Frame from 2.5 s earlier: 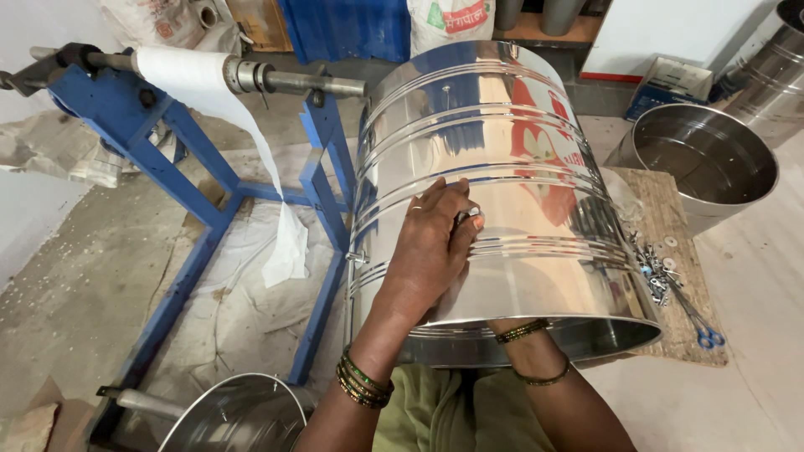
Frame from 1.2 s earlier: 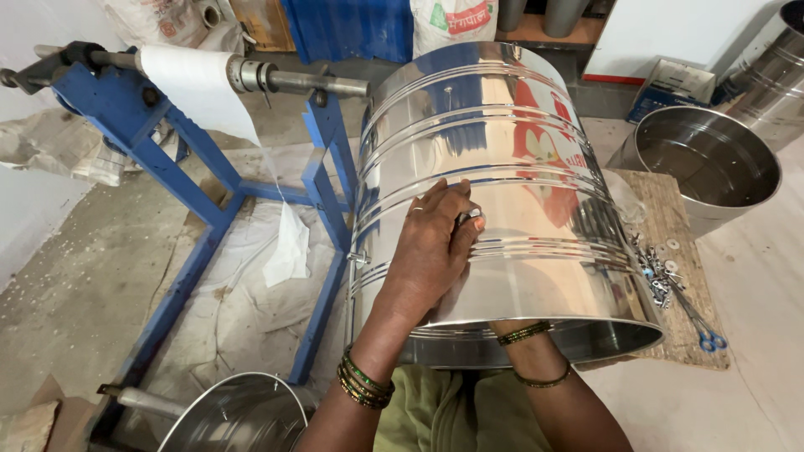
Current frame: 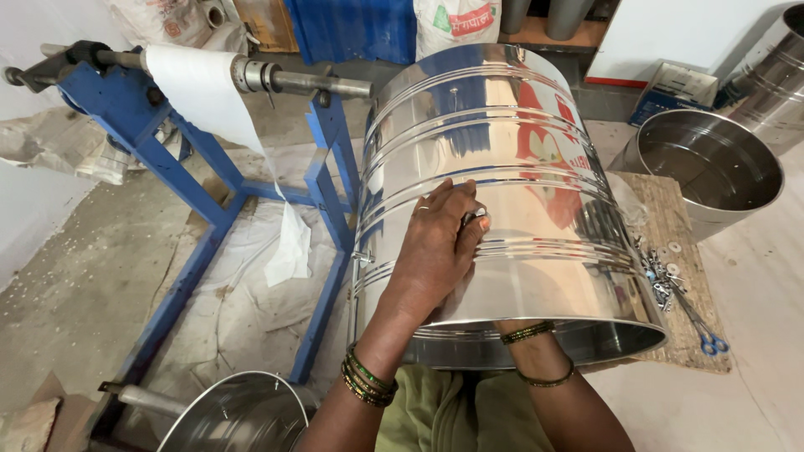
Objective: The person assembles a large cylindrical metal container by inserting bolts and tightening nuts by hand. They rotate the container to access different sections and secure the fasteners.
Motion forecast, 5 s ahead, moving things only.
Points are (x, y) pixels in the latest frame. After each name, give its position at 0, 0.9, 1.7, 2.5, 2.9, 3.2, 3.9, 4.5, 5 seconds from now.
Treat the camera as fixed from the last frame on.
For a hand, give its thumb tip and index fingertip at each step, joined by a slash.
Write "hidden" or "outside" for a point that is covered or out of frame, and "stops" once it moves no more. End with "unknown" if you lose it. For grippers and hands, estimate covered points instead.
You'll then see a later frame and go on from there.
large ribbed steel container: (495, 203) (495, 202) (486, 205) (486, 221) (487, 210) (481, 213) (484, 234) (496, 234) (533, 237)
steel bolt with washer: (479, 213) (477, 211) (475, 216) (386, 280) stops
left hand: (485, 222)/(475, 211) (482, 221)/(475, 208) (482, 224)/(476, 211) (474, 309)/(457, 229) (409, 318)/(428, 266) (380, 316)/(409, 261) (325, 358)/(344, 299) (457, 407)/(444, 294) (500, 340)/(485, 284)
right hand: (483, 258)/(475, 247) (488, 255)/(480, 246) (493, 254)/(484, 245) (553, 364)/(537, 357) (633, 336)/(662, 303) (632, 346)/(645, 301) (622, 387)/(629, 343) (596, 392)/(581, 356) (647, 383)/(638, 375)

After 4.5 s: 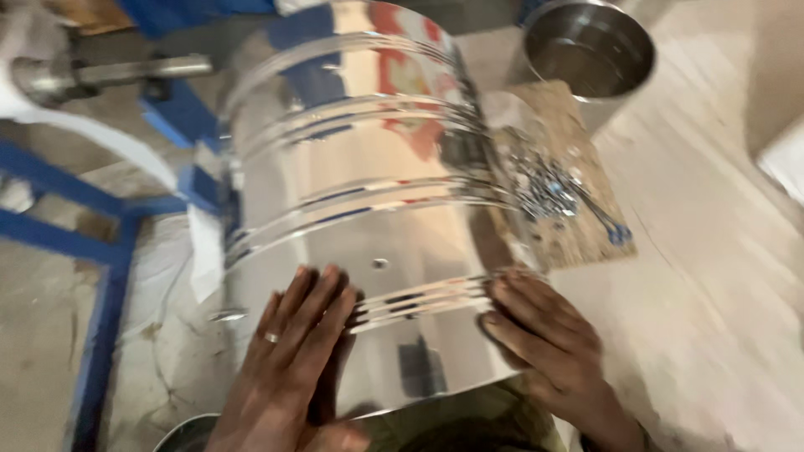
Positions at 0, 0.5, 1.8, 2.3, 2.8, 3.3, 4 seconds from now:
large ribbed steel container: (371, 207) (413, 198) (364, 194) (374, 192) (372, 196) (392, 198) (378, 216)
left hand: (365, 416)/(329, 293) (398, 325)/(372, 267) (296, 345)/(290, 306) (321, 328)/(312, 301) (313, 331)/(306, 305) (345, 319)/(335, 296) (365, 319)/(354, 275)
right hand: (511, 338)/(488, 310) (574, 288)/(565, 282) (561, 228)/(560, 221) (553, 236)/(561, 230) (561, 222)/(562, 225) (504, 224)/(503, 216) (538, 164)/(536, 169)

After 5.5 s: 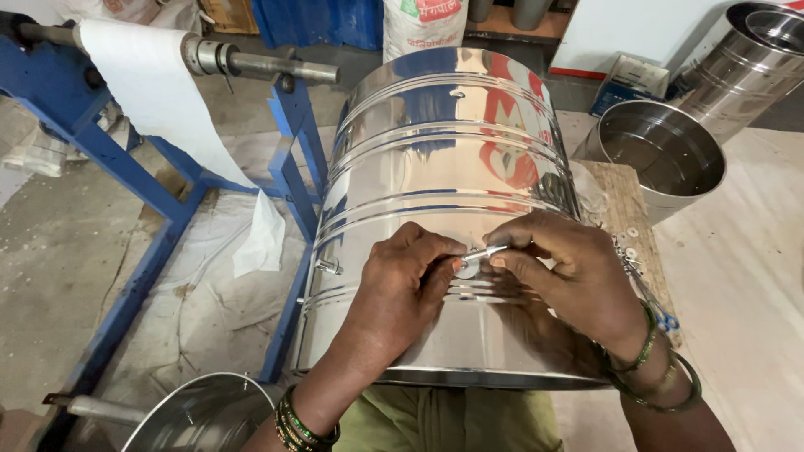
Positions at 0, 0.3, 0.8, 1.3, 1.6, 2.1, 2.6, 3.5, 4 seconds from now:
large ribbed steel container: (452, 220) (449, 215) (449, 213) (452, 214) (475, 215) (494, 214) (487, 206) (494, 221) (477, 221)
steel bolt: (484, 254) (472, 261) (476, 254) (474, 246) (466, 244) (441, 246) (428, 250) (467, 253) (468, 231)
flat round washer: (467, 265) (466, 263) (474, 253) (473, 250) hidden hidden hidden (469, 258) hidden
left hand: (458, 265)/(461, 251) (455, 263)/(460, 247) (452, 259)/(455, 238) (446, 259)/(454, 231) (446, 287)/(482, 248) (436, 279)/(449, 252) (426, 283)/(432, 256) (459, 289)/(459, 222) (484, 245)/(471, 225)
right hand: (504, 261)/(497, 241) (510, 261)/(494, 250) (515, 263)/(476, 236) (533, 231)/(503, 219) (586, 247)/(560, 234) (642, 305)/(637, 298) (611, 312)/(612, 311) (639, 360)/(620, 378) (481, 339)/(466, 342)

